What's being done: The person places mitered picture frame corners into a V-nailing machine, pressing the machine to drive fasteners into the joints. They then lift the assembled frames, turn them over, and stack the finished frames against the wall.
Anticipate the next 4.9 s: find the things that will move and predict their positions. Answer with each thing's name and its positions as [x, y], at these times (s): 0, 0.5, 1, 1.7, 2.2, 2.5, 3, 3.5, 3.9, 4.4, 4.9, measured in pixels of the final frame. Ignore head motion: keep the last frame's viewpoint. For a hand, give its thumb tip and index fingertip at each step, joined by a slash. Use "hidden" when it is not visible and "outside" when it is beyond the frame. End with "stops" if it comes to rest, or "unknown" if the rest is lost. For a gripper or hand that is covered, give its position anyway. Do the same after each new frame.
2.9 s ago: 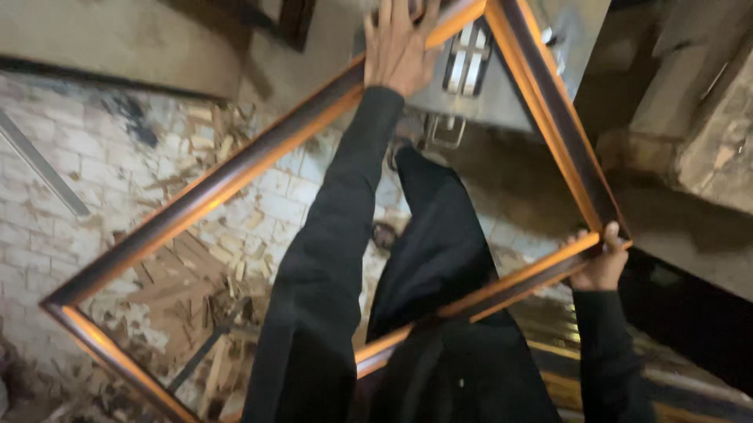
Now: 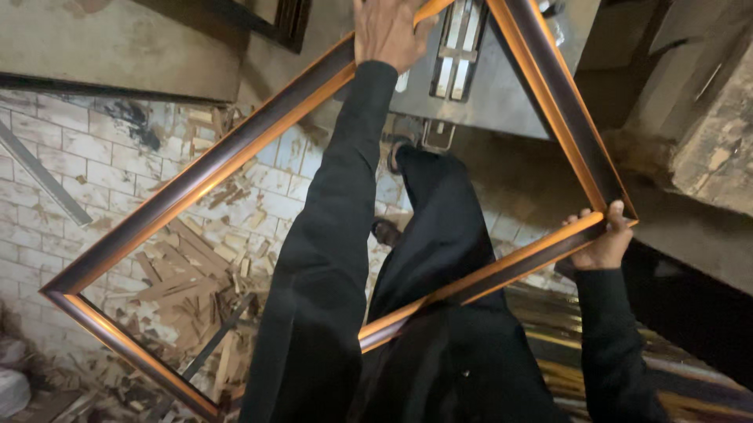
dark brown picture frame with copper trim: [341, 217] [338, 223] [353, 212] [345, 201] [325, 234] [157, 321] outside [286, 283] [317, 260] [337, 232] [337, 231]
right hand: [628, 188]/[594, 196] [631, 195]/[602, 192] [640, 165]/[612, 168] [271, 151]/[228, 93] [223, 189]/[194, 155] [98, 211]/[35, 149] [538, 265]/[623, 158] [557, 250]/[582, 242] [583, 219]/[607, 217] [607, 172]/[632, 175] [606, 177]/[630, 182]

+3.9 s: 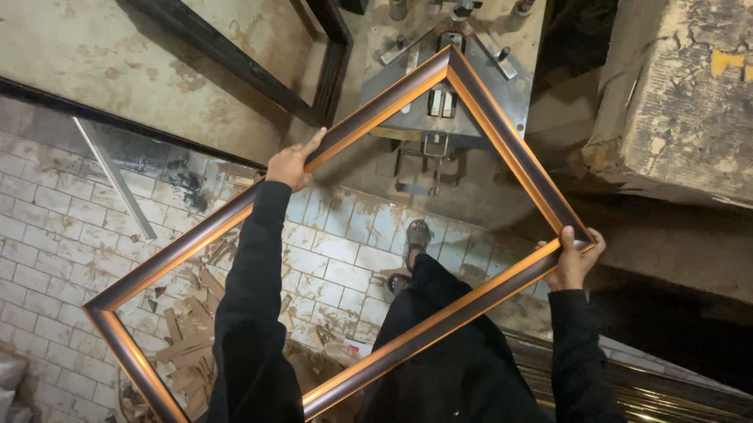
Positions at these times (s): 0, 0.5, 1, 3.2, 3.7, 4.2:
dark brown picture frame with copper trim: [341, 264] [358, 240] [358, 240] [373, 238] [378, 235] [396, 240]
left hand: [308, 173]/[325, 123] [320, 149]/[335, 97] [376, 109]/[373, 71] [418, 103]/[423, 81] [438, 86]/[426, 39] [428, 87]/[426, 65]
right hand: [568, 221]/[591, 222] [579, 181]/[602, 185] [579, 185]/[602, 191] [582, 217]/[608, 219] unknown

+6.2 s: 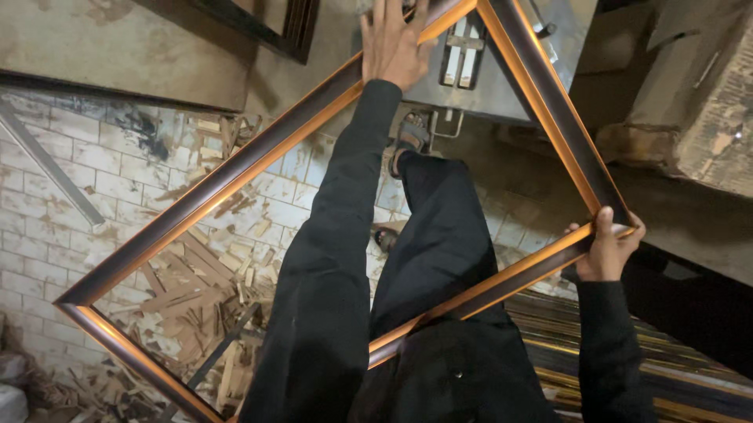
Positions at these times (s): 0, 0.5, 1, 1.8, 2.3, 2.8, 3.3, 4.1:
dark brown picture frame with copper trim: [347, 235] [347, 223] [348, 233] [346, 236] [350, 216] [324, 236] [305, 192] [282, 331]
left hand: [430, 40]/outside [439, 12]/outside [437, 12]/outside [442, 32]/outside [291, 131]/[274, 78] [224, 172]/[234, 129] [154, 318]/[83, 344] outside
right hand: [607, 199]/[627, 203] [612, 180]/[634, 184] [612, 179]/[639, 175] [615, 186]/[636, 190] [616, 162]/[640, 166] [584, 199]/[602, 195] [607, 199]/[583, 180] [233, 389]/[226, 369]

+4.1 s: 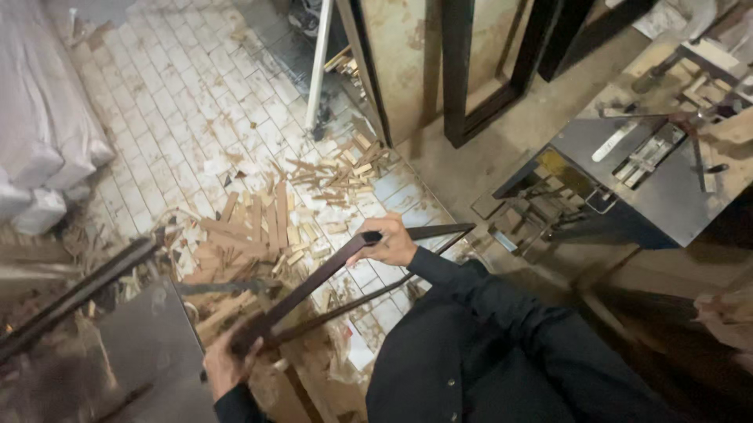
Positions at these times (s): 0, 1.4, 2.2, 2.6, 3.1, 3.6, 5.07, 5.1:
dark brown picture frame with copper trim: [341, 288] [513, 37] [530, 11] [506, 24] stops
left hand: [258, 339]/[235, 322] [506, 0]/outside outside [486, 114]/[492, 96] [475, 228]/[486, 214] [474, 273]/[485, 261] outside/[624, 412] outside/[627, 420]
right hand: [350, 258]/[358, 242] [688, 262]/[702, 270] [688, 264]/[694, 274] [675, 286]/[691, 290] outside outside outside outside

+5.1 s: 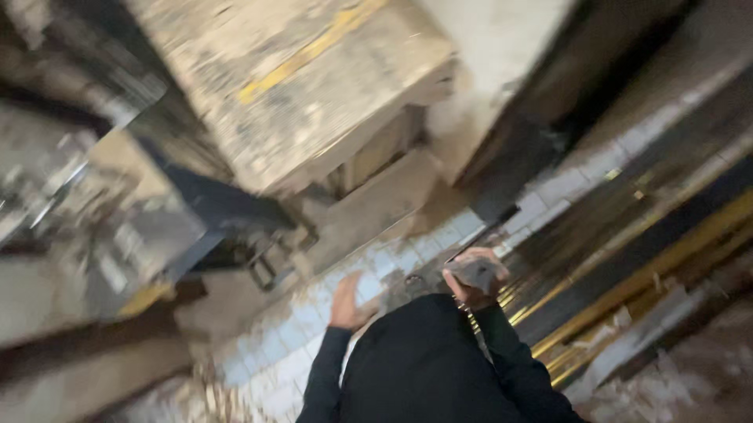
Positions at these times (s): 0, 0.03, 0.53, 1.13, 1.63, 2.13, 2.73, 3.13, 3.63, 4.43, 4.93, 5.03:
L-shaped brown and copper frame half: hidden hidden [394, 358] outside outside outside outside outside outside outside [122, 399] [129, 391]
L-shaped brown and copper frame half: hidden hidden [390, 348] outside outside [188, 420] [327, 325] [332, 306] [304, 384] [292, 370] [310, 360] [311, 360]
left hand: [378, 308]/[362, 270] [385, 308]/[368, 269] [332, 357]/[316, 339] outside outside outside outside outside outside outside outside outside
right hand: [447, 269]/[459, 262] [442, 273]/[452, 268] [434, 372]/[449, 345] outside/[330, 409] outside [289, 408]/[288, 395] [322, 330]/[334, 294] [338, 275]/[359, 244] [327, 268]/[331, 266] [282, 230]/[290, 234] [286, 213]/[300, 214] [289, 214]/[302, 216]

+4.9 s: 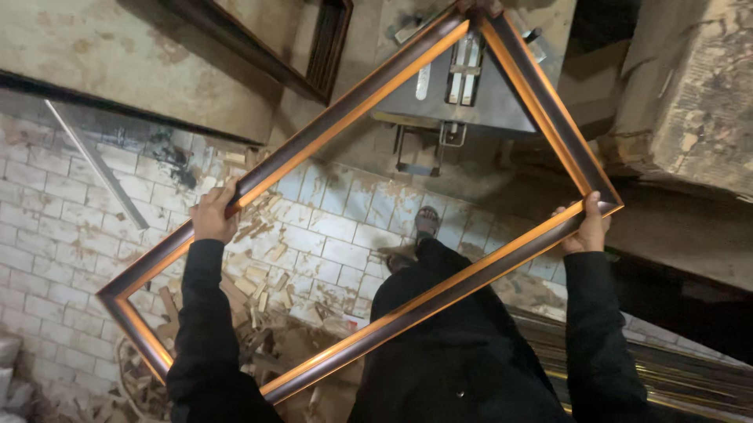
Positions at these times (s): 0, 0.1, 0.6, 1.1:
L-shaped brown and copper frame half: [453, 294] [453, 295] [463, 293] [470, 294]
left hand: [239, 210]/[239, 172] [238, 213]/[242, 173] [245, 194]/[253, 149] [360, 118]/[357, 70]

